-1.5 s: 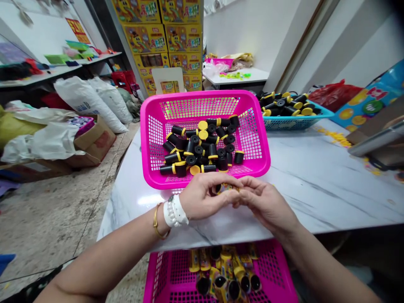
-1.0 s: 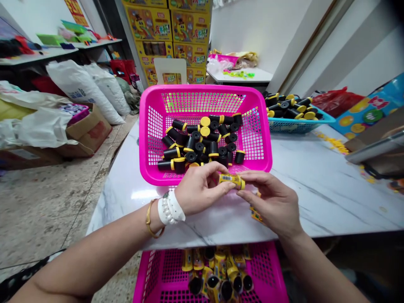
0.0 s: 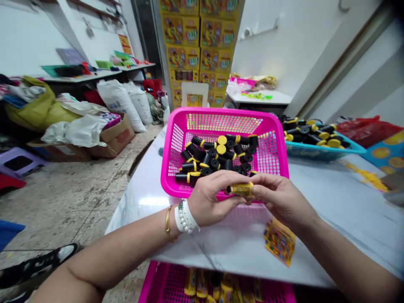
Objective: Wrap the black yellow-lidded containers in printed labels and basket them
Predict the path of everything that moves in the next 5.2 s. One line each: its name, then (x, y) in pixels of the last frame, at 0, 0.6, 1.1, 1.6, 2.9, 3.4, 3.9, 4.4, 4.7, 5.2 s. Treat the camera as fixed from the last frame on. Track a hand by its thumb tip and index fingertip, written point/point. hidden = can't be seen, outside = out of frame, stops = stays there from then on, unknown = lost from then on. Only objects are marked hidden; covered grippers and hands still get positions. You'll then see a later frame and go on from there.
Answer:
black yellow-lidded container with printed label: (241, 189) (236, 184) (229, 180) (229, 184) (229, 296) hidden hidden hidden hidden hidden
yellow printed label sleeve: hidden hidden hidden hidden hidden (273, 231) (254, 202) (256, 197) (251, 198) (237, 187)
left hand: (246, 200)/(250, 181) (247, 193)/(240, 189) (240, 183)/(237, 178) (239, 194)/(239, 174) (255, 211)/(243, 213) (257, 228)/(248, 231) (249, 202)/(243, 208) (249, 203)/(250, 205) (251, 205)/(250, 201) (236, 184)/(235, 187)
right hand: (247, 188)/(244, 185) (242, 195)/(243, 178) (239, 188)/(239, 173) (237, 188)/(237, 178) outside/(238, 300) (273, 228)/(273, 230) (253, 203)/(255, 213) (259, 197)/(255, 209) (253, 204)/(250, 219) (254, 173)/(256, 174)

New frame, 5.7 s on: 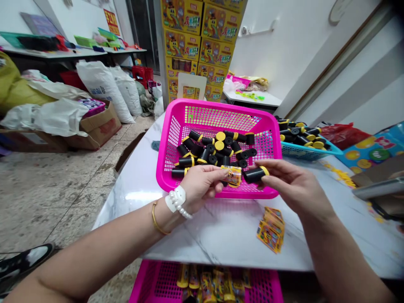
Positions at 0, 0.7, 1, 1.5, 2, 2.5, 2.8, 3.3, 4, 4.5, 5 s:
black yellow-lidded container: (255, 174) (250, 179) (250, 180) (249, 183) (243, 180) (236, 181) (237, 183) (235, 182) (237, 186) (240, 186) (246, 195)
yellow printed label sleeve: (232, 175) (231, 176) (235, 178) (237, 180) (232, 177) (233, 180) (235, 183) (233, 182) (235, 185) (239, 185) (244, 194)
left hand: (230, 171)/(230, 177) (228, 170)/(230, 174) (230, 171)/(231, 175) (245, 186)/(235, 166) (243, 187)/(239, 178) (241, 187)/(236, 174) (240, 190)/(237, 177) (240, 191)/(237, 172) (241, 184)/(235, 179) (244, 179)/(234, 180) (251, 183)/(238, 195)
right hand: (257, 177)/(255, 162) (256, 178)/(254, 173) (251, 182)/(254, 177) (250, 193)/(260, 178) (246, 188)/(250, 175) (241, 192)/(246, 176) (241, 193)/(245, 181) (244, 189)/(246, 179) (246, 192)/(248, 181) (248, 196)/(246, 176) (249, 201)/(251, 190)

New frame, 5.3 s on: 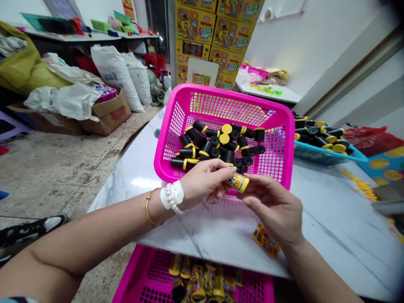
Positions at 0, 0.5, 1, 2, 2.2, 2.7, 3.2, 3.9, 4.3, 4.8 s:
black yellow-lidded container: (239, 181) (243, 193) (241, 194) (251, 201) (246, 206) (253, 250) hidden hidden hidden hidden
yellow printed label sleeve: (237, 180) (241, 192) (240, 193) (250, 201) (245, 205) (252, 248) hidden hidden hidden hidden
yellow printed label sleeve: hidden hidden hidden hidden hidden hidden (268, 233) (259, 220) (257, 205) (257, 205)
left hand: (241, 170)/(234, 177) (258, 184)/(235, 197) (250, 198)/(257, 188) (260, 188)/(242, 195) (259, 189)/(239, 208) (271, 229)/(234, 248) (255, 226)/(239, 232) (252, 216)/(246, 227) (248, 195)/(243, 208) (253, 207)/(246, 206)
right hand: (242, 197)/(248, 177) (245, 202)/(249, 190) (247, 195)/(247, 188) (254, 199)/(254, 194) (254, 204)/(253, 196) (256, 258)/(257, 250) (270, 236)/(267, 231) (252, 218)/(254, 207) (266, 201)/(262, 213) (259, 205)/(256, 211)

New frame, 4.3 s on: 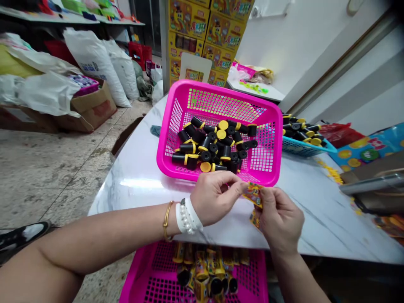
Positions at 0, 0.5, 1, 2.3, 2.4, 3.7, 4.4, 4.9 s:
black yellow-lidded container: hidden hidden hidden (242, 160) (245, 157) (232, 169) (237, 168) (234, 167)
yellow printed label sleeve: (253, 193) (254, 192) (242, 184) (227, 157) (226, 157) (227, 168) (233, 169) (231, 166)
left hand: (248, 183)/(244, 195) (252, 193)/(245, 193) (248, 182)/(238, 175) (227, 151)/(227, 155) (227, 151)/(227, 155) (250, 175)/(238, 169) (245, 176)/(240, 167) (242, 168)/(238, 167)
right hand: (262, 188)/(258, 199) (256, 192)/(253, 198) (246, 184)/(244, 192) (240, 168)/(236, 150) (246, 166)/(242, 144) (234, 178)/(238, 169) (240, 176)/(246, 164) (240, 171)/(237, 168)

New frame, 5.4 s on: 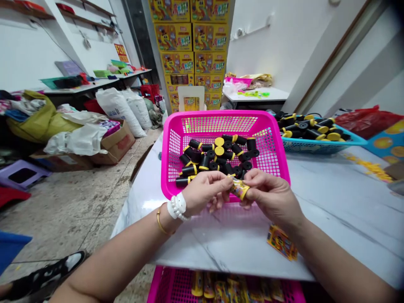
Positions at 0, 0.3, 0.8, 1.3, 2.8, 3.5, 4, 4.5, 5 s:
black yellow-lidded container: (239, 189) (240, 192) (246, 248) (184, 293) stops
yellow printed label sleeve: (238, 188) (238, 191) (244, 245) (184, 293) stops
black yellow-lidded container: (251, 145) (251, 145) (251, 145) (251, 145) (251, 145) (251, 145) (251, 147) (246, 171) (241, 177)
yellow printed label sleeve: hidden hidden hidden (283, 228) (243, 187) (237, 185) (231, 182) (225, 174) (226, 175)
left hand: (240, 178)/(231, 190) (240, 176)/(236, 190) (246, 185)/(242, 197) (252, 209)/(247, 212) (234, 184)/(234, 188) (239, 189)/(236, 190) (231, 177)/(229, 182) (223, 169)/(223, 174) (221, 169)/(222, 174)
right hand: (246, 193)/(250, 189) (246, 193)/(244, 187) (249, 257)/(243, 253) (281, 235)/(278, 232) (249, 183)/(251, 194) (239, 191)/(239, 198) (255, 157)/(249, 153) (248, 171)/(239, 156) (242, 189)/(235, 173)

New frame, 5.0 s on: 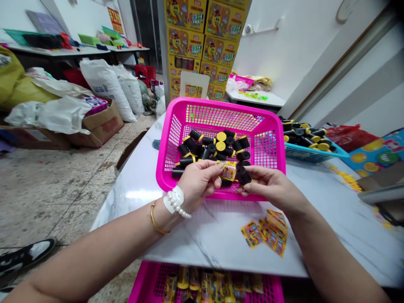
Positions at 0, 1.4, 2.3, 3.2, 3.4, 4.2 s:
black yellow-lidded container: (243, 175) (253, 177) (247, 177) (244, 186) (243, 186) (235, 180)
yellow printed label sleeve: (228, 171) (227, 171) (228, 175) (227, 179) (225, 180) (230, 177)
left hand: (223, 165)/(224, 170) (224, 166)/(227, 172) (224, 166)/(226, 175) (246, 192)/(241, 180) (245, 194)/(238, 182) (243, 181)/(237, 181)
right hand: (243, 187)/(236, 171) (250, 184)/(250, 167) (247, 181)/(244, 174) (242, 193)/(244, 174) (239, 193)/(242, 173) (237, 191)/(239, 179)

